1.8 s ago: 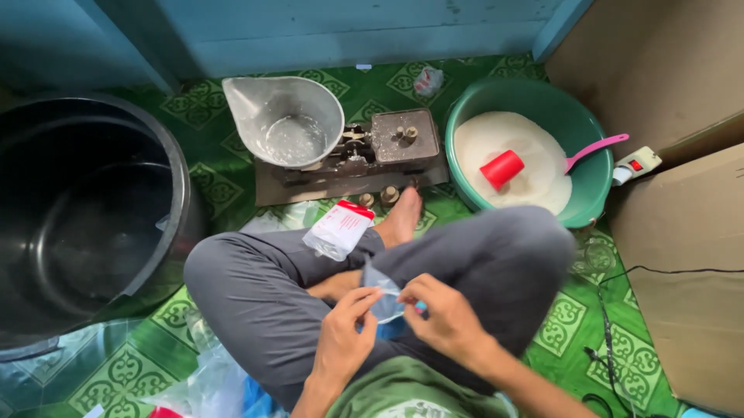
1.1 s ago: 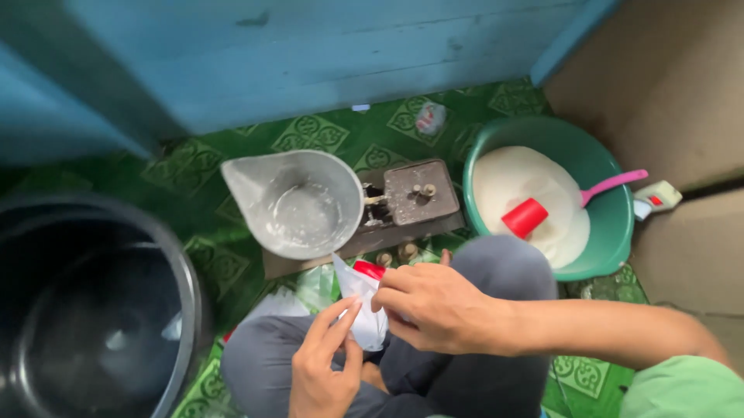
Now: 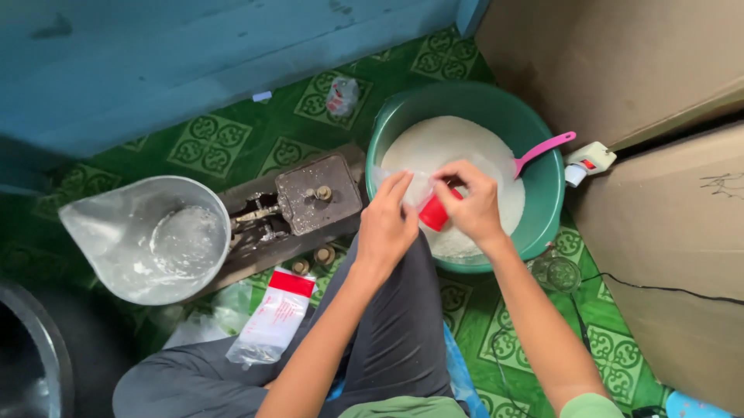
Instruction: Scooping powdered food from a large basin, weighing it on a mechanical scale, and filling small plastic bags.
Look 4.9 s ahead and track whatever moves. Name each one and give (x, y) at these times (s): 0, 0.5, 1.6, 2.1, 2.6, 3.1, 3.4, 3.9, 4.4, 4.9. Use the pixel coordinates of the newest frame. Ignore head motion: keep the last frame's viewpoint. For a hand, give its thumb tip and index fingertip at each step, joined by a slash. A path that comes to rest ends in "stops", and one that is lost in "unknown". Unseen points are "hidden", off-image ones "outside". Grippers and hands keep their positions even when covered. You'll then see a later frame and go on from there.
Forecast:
small clear plastic bag: (412, 192) (422, 175) (419, 177) (423, 180) (424, 177) (436, 179) (438, 181) (434, 189) stops
red plastic cup: (438, 210) (453, 202) (440, 208) (469, 182) (468, 174) (477, 184) (493, 180) (472, 176) (467, 174) (461, 171)
left hand: (403, 209)/(410, 174) (428, 186)/(431, 158) (409, 185)/(413, 157) (407, 186)/(414, 160) (406, 185)/(414, 160) (417, 187)/(424, 162) (423, 190)/(427, 163) (429, 198)/(434, 170) (435, 200)/(433, 173) (434, 196)/(430, 168)
right hand: (436, 183)/(433, 177) (444, 207)/(451, 196) (427, 220)/(444, 187) (465, 184)/(481, 161) (454, 191)/(469, 161) (474, 181)/(489, 165) (493, 177)/(510, 160) (461, 178)/(485, 149) (442, 187)/(473, 153) (433, 190)/(463, 152)

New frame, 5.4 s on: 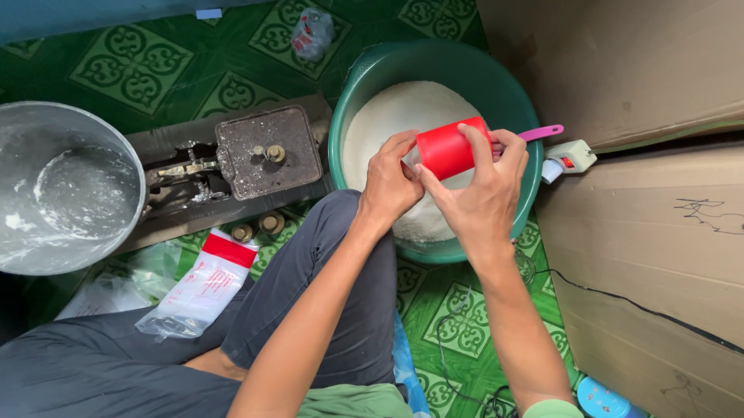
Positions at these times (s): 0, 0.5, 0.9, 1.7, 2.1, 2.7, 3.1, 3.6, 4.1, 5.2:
small clear plastic bag: (412, 160) (425, 157) (426, 154) (421, 158) (420, 160) (417, 162) (410, 164) (420, 156) (425, 149) (418, 156)
red plastic cup: (452, 147) (482, 158) (460, 170) (479, 161) (474, 153) (459, 148) (453, 149) (472, 151) (450, 173) (472, 147)
right hand: (419, 169)/(461, 129) (482, 157)/(513, 136) (440, 181)/(470, 154) (482, 162)/(504, 140) (470, 158)/(503, 125) (424, 163)/(469, 124) (415, 163)/(462, 125) (468, 150)/(500, 122) (433, 185)/(461, 157) (451, 151)/(496, 115)

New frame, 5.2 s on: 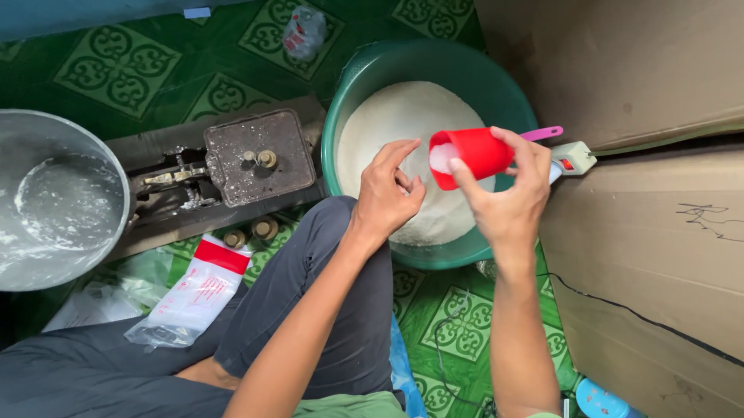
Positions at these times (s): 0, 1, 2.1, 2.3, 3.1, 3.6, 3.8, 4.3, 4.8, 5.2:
small clear plastic bag: (414, 166) (418, 164) (434, 148) (389, 160) (46, 285) outside outside (22, 174) (49, 173) (56, 153)
red plastic cup: (470, 156) (470, 155) (436, 176) stops
left hand: (414, 182)/(418, 141) (418, 180)/(421, 139) (418, 167)/(447, 117) (355, 185)/(405, 128) outside outside outside (0, 202)/(28, 141) (43, 202)/(61, 144) (54, 171)/(49, 125)
right hand: (448, 163)/(494, 126) (462, 153)/(498, 127) (459, 146)/(451, 123) (412, 142)/(357, 128) (125, 209)/(99, 228) (64, 143)/(67, 149) (103, 127)/(102, 133) (95, 129)/(100, 128) (99, 156)/(87, 127) (109, 158)/(98, 131)

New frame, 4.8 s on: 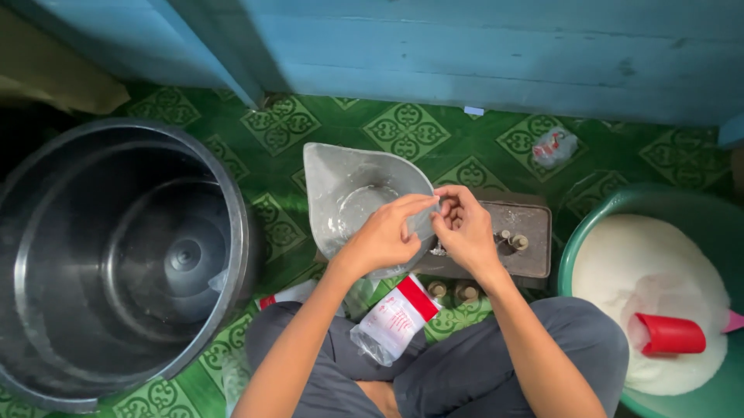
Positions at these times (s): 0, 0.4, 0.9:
small clear plastic bag: (421, 223) (419, 208) (428, 214)
left hand: (409, 240)/(435, 207) (415, 220)/(423, 188) (406, 201)/(415, 203)

